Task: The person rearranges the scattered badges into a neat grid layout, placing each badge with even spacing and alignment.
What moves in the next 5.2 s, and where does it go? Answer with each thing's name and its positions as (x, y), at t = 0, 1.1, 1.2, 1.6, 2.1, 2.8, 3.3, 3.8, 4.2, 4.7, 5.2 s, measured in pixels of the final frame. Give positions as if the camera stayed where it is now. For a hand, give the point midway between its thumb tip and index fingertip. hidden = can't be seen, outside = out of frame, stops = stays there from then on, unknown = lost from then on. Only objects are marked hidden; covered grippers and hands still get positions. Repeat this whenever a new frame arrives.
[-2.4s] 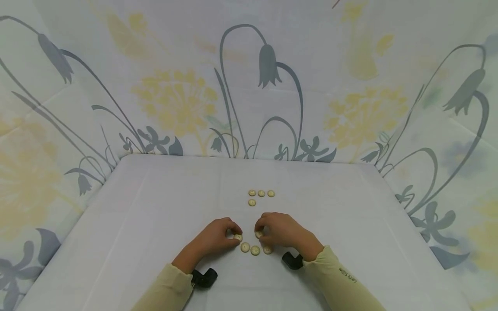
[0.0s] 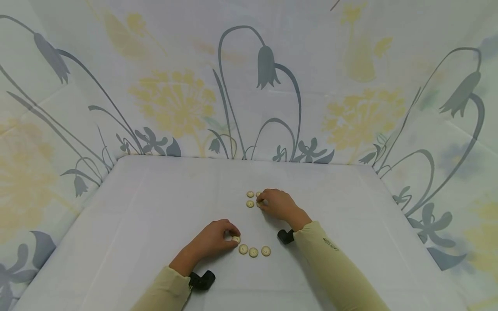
right hand: (260, 204) (262, 206) (262, 207) (264, 212) (265, 221) (266, 235) (266, 248) stops

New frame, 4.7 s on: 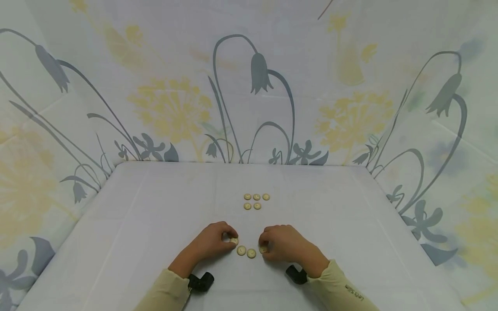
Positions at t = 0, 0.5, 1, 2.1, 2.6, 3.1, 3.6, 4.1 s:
round cream badge: (264, 250) (264, 248) (263, 235) (265, 212) (267, 206) stops
right hand: (266, 251) (266, 250) (265, 236) (265, 212) (267, 207) stops

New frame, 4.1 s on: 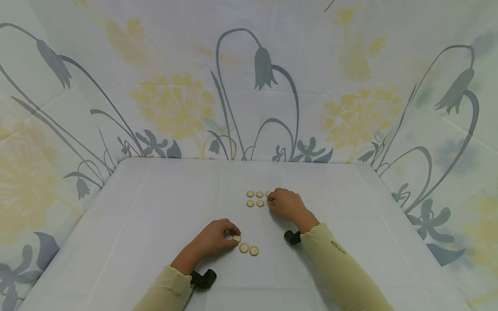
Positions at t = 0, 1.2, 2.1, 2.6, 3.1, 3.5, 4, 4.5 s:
round cream badge: (254, 251) (254, 251) (254, 251) (253, 250) (254, 250) (254, 249) (255, 244) (258, 236)
right hand: (270, 202) (266, 217) (257, 238) (255, 249) (255, 251) (256, 251) (256, 245) (260, 237)

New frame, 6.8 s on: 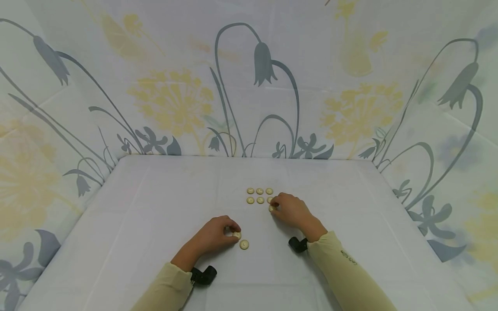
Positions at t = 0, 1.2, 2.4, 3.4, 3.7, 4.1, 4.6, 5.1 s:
round cream badge: (244, 244) (244, 244) (244, 244) (244, 244) (244, 245) (244, 244) (247, 240) (250, 234)
right hand: (273, 209) (273, 209) (258, 231) (247, 245) (246, 244) (245, 244) (250, 241) (253, 234)

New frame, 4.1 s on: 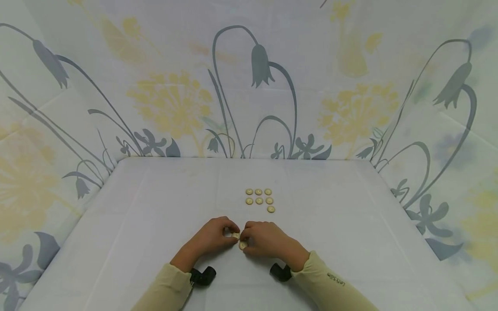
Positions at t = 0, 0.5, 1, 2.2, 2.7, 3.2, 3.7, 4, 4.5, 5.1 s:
round cream badge: (243, 244) (246, 241) (249, 234) (257, 219) (260, 212) stops
right hand: (244, 245) (249, 241) (252, 235) (258, 219) (260, 213) stops

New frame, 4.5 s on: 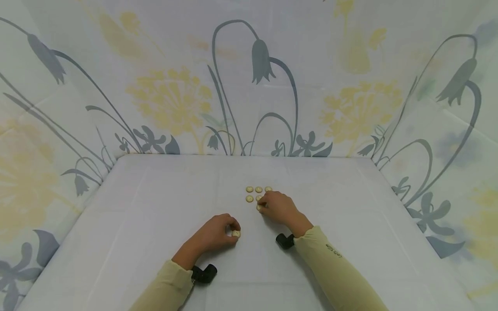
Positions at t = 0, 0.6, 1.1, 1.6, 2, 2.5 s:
round cream badge: (237, 233) (238, 226) (242, 216) (247, 207) stops
left hand: (241, 234) (243, 226) (246, 217) (251, 208) stops

